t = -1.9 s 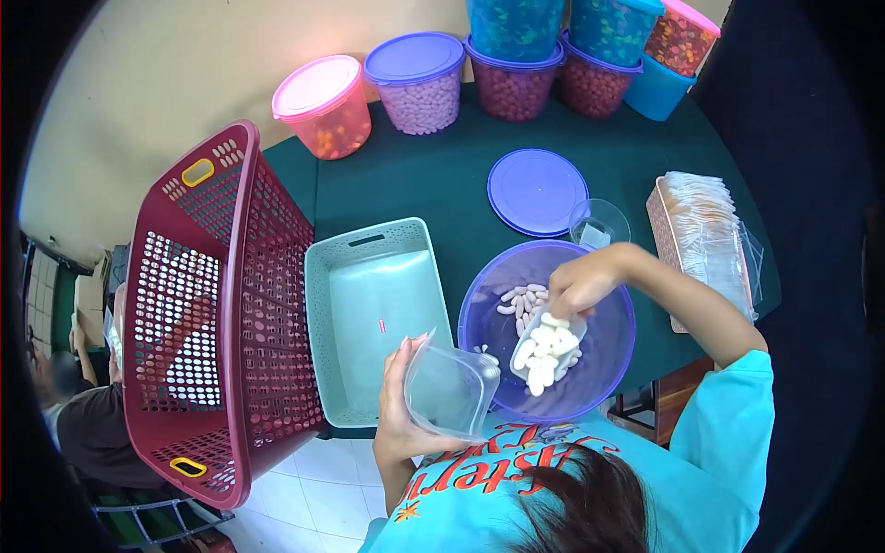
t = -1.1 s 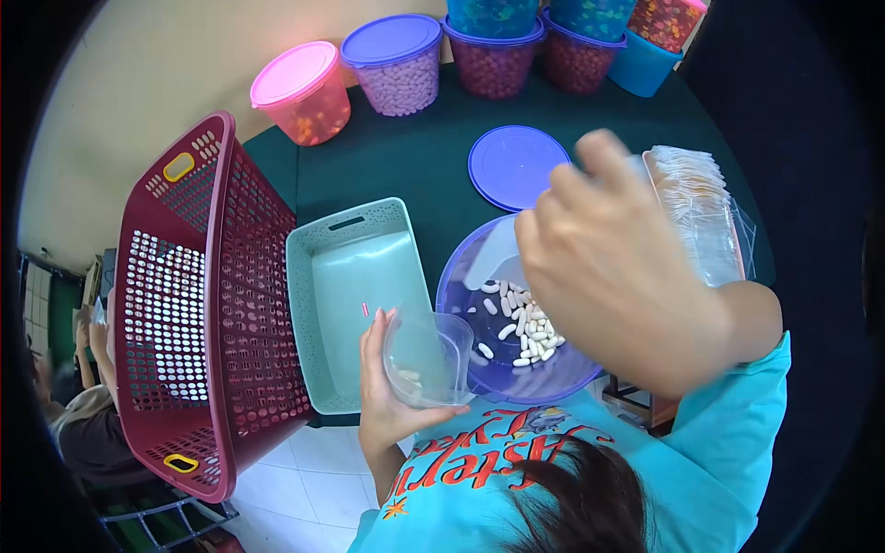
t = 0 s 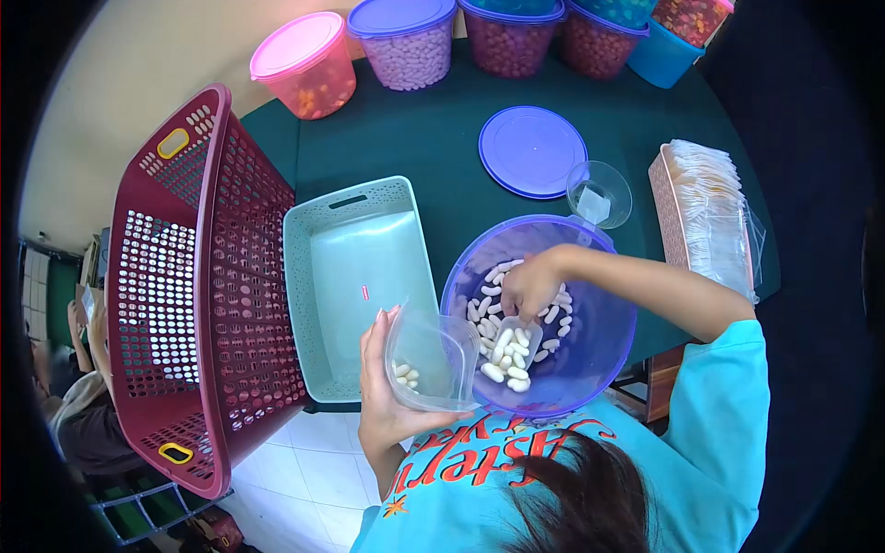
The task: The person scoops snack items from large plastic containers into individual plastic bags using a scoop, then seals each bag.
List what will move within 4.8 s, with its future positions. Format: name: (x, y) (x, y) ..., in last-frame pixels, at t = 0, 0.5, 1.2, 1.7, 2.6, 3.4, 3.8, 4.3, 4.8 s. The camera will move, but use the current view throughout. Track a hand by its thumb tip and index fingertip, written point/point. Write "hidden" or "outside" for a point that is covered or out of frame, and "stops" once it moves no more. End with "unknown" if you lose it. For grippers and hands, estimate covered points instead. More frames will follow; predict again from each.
clear plastic scoop: (512, 348) (539, 332) (496, 261) (482, 313) (561, 304) (521, 358) (537, 306) (512, 269) (519, 262)
clear zip bag: (431, 362) (431, 368) (394, 373) (340, 375) hidden (353, 378) (362, 386) (459, 351) (470, 346)
left hand: (468, 415)/(378, 314) (471, 420)/(377, 321) (451, 427)/(338, 323) (267, 435)/(282, 305) unknown
right hand: (528, 328)/(520, 324) (551, 306)/(532, 309) (581, 271)/(566, 243) (496, 298)/(493, 288) (553, 297)/(552, 289) (534, 330)/(523, 331) (547, 284)/(534, 285) (556, 229)/(569, 222) (565, 231)/(565, 221)

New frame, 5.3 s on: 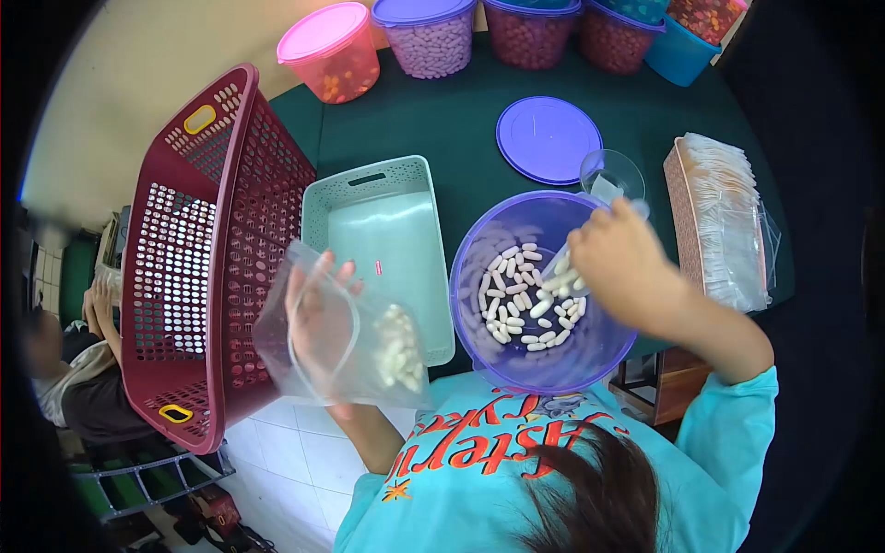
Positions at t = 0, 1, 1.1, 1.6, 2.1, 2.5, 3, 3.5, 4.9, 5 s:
clear plastic scoop: (564, 274) hidden hidden (549, 295) stops
clear zip bag: (346, 332) (534, 323) (550, 341) (622, 376) (655, 409) (589, 447) (455, 518) (393, 507) (225, 401) (225, 401)
left hand: (363, 417)/(297, 261) (449, 325)/(475, 303) (490, 345)/(512, 332) (645, 399)/(637, 393) (678, 438)/(681, 433) (593, 503)/(591, 501) outside (304, 548)/(305, 548) (127, 518)/(109, 493) (173, 552)/(154, 524)
right hand: (597, 264)/(595, 254) (604, 301)/(573, 298) (646, 337)/(614, 337) (720, 369)/(710, 365) (704, 443)/(707, 434) (616, 498)/(617, 493) outside outside/(373, 550) (189, 386)/(160, 344) (257, 442)/(230, 407)

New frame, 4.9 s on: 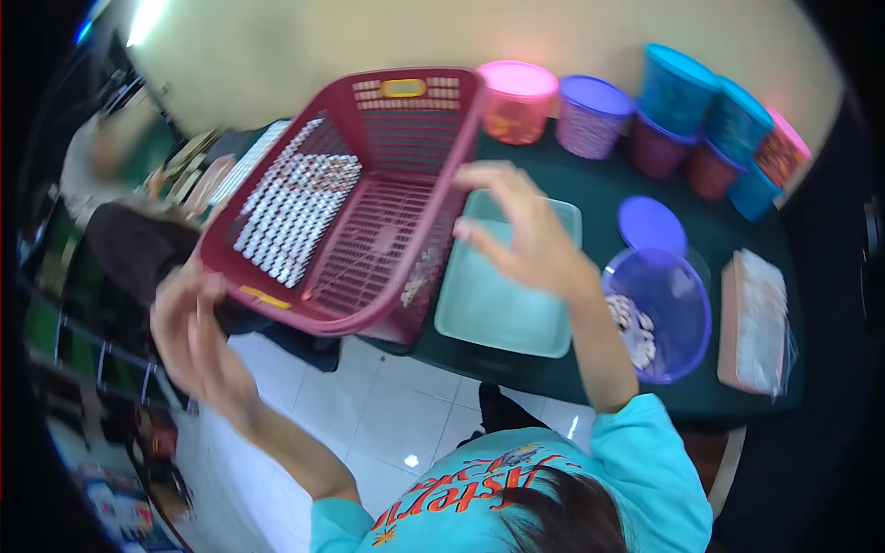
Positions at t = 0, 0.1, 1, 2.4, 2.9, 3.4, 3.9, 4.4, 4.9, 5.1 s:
clear zip bag: hidden hidden (768, 352) (694, 297) (659, 310) (627, 269) (625, 272) (631, 295) (648, 294) (650, 286)
left hand: (184, 324)/(181, 279) (247, 401)/(246, 350) (666, 376)/(668, 369) (706, 379)/(692, 385) (564, 292)/(545, 257) (560, 245)/(553, 240) (573, 273)/(562, 241) (556, 254)/(556, 262) (671, 345)/(672, 237) (671, 342)/(700, 255)
right hand: (464, 230)/(468, 185) (495, 304)/(495, 264) (777, 366)/(777, 363) (695, 358)/(697, 330) (699, 337)/(681, 336) (674, 287)/(659, 296) (678, 284)/(665, 294) (679, 309)/(667, 315) (679, 308)/(672, 315) (681, 304)/(675, 310)

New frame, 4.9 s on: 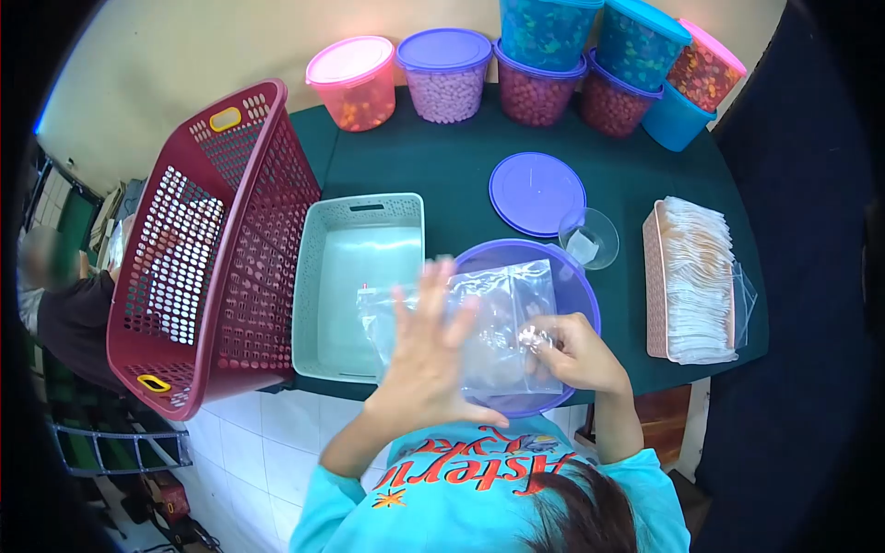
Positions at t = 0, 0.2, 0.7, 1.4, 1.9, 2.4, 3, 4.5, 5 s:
clear plastic scoop: hidden hidden (516, 344) (512, 289) (473, 332) (511, 370) (446, 319) (507, 344) (463, 277)
clear zip bag: (477, 326) (463, 327) (419, 360) (401, 368) (412, 383) (415, 369) (419, 343) (410, 362) (399, 337)
left hand: (504, 403)/(454, 277) (514, 390)/(533, 280) (467, 400)/(379, 304) (438, 404)/(376, 312) (410, 395)/(371, 317) (439, 399)/(391, 310) (464, 400)/(403, 298) (442, 419)/(378, 310) (465, 399)/(398, 297)
right hand: (526, 341)/(520, 347) (525, 338)/(521, 344) (509, 313)/(502, 307) (535, 320)/(527, 293) (495, 331)/(494, 321) (529, 350)/(535, 352) (508, 318)/(506, 302) (523, 321)/(515, 321) (455, 344)/(446, 332)

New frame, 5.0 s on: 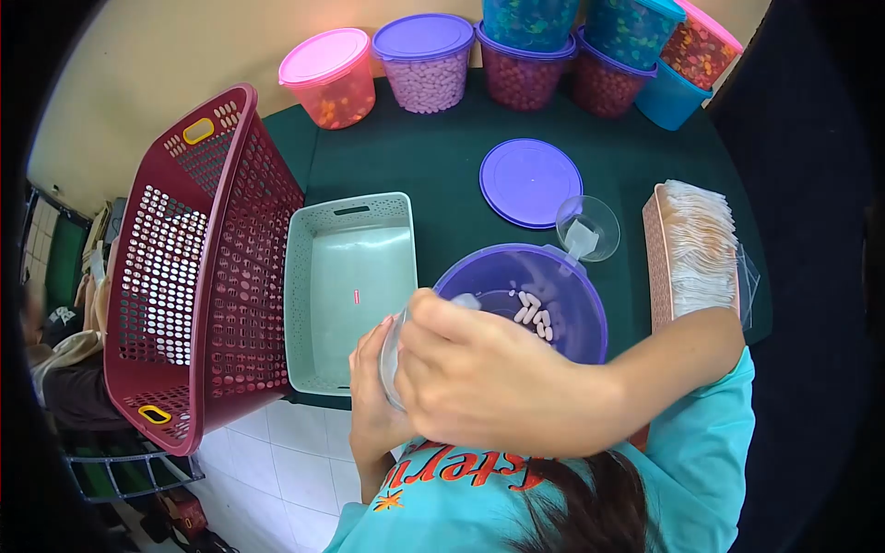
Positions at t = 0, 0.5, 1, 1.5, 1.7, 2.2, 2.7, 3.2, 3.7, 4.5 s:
clear plastic scoop: (456, 303) (480, 322) (496, 369) (501, 359) (461, 340) (467, 321) (520, 284) (473, 371) (461, 308) (536, 233)
clear zip bag: (393, 362) (359, 415) (365, 413) (398, 403) (406, 403) (396, 393) (391, 402) (388, 402) (407, 377) (371, 399)
large open purple tub: (523, 311) (523, 311) (523, 311) (523, 311) (523, 311) (523, 311) (523, 311) (523, 311) (523, 311) (499, 340)
left hand: (468, 421)/(388, 319) (296, 363)/(304, 347) (329, 374)/(333, 338) (433, 459)/(367, 338) (443, 461)/(378, 336) (439, 463)/(369, 333) (428, 464)/(359, 341) (432, 470)/(362, 343) (450, 441)/(367, 326) (436, 461)/(333, 338)
right hand: (453, 377)/(441, 365) (503, 313)/(496, 309) (505, 342)/(501, 346) (519, 329)/(513, 321) (517, 296)/(502, 275) (514, 318)/(505, 300) (522, 318)/(524, 316) (495, 351)/(496, 349) (512, 274)/(517, 257) (540, 294)/(570, 257)

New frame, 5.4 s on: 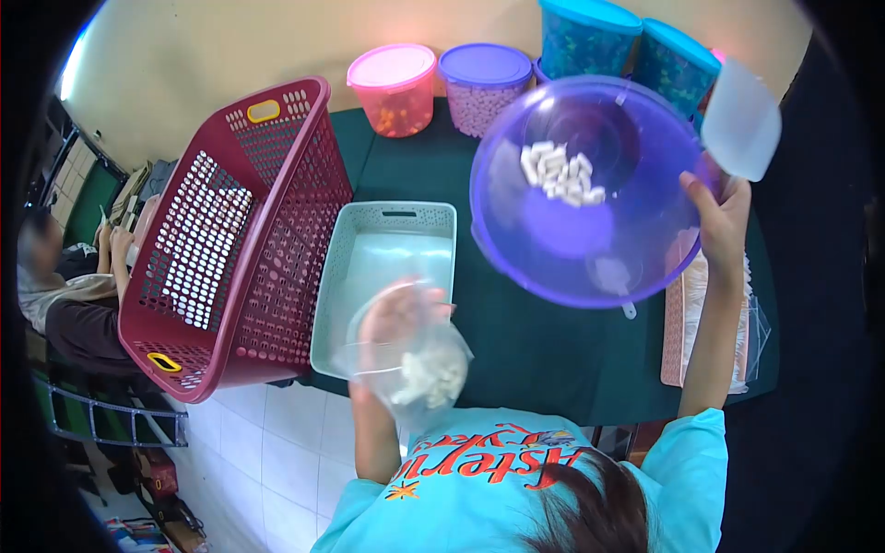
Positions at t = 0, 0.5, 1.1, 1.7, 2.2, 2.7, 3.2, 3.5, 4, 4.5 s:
clear plastic scoop: (740, 124) (809, 63) (834, 136) (796, 96) (715, 53) (629, 187) (635, 223) (630, 274) hidden hidden
clear zip bag: (408, 357) (528, 304) (531, 282) (531, 286) (521, 277) (451, 300) (414, 364) (408, 403) (414, 417) (430, 404)
large open purple tub: (590, 191) (601, 64) (591, 24) (580, 56) (572, 71) (548, 255) (544, 274) stops
left hand: (361, 399)/(414, 282) (458, 283)/(584, 255) (463, 241)/(585, 225) (462, 243)/(582, 231) (458, 254)/(562, 230) (347, 333)/(468, 220) (315, 426)/(400, 281) (306, 457)/(389, 321) (315, 469)/(401, 338) (353, 469)/(442, 343)
right hand: (683, 174)/(688, 139) (725, 83)/(735, 68) (732, 81)/(731, 76) (701, 84)/(708, 70) (666, 81)/(670, 70) (606, 228)/(610, 218) (639, 263)/(646, 257) (641, 317)/(646, 301) (640, 333)/(652, 331) (606, 359)/(617, 361)

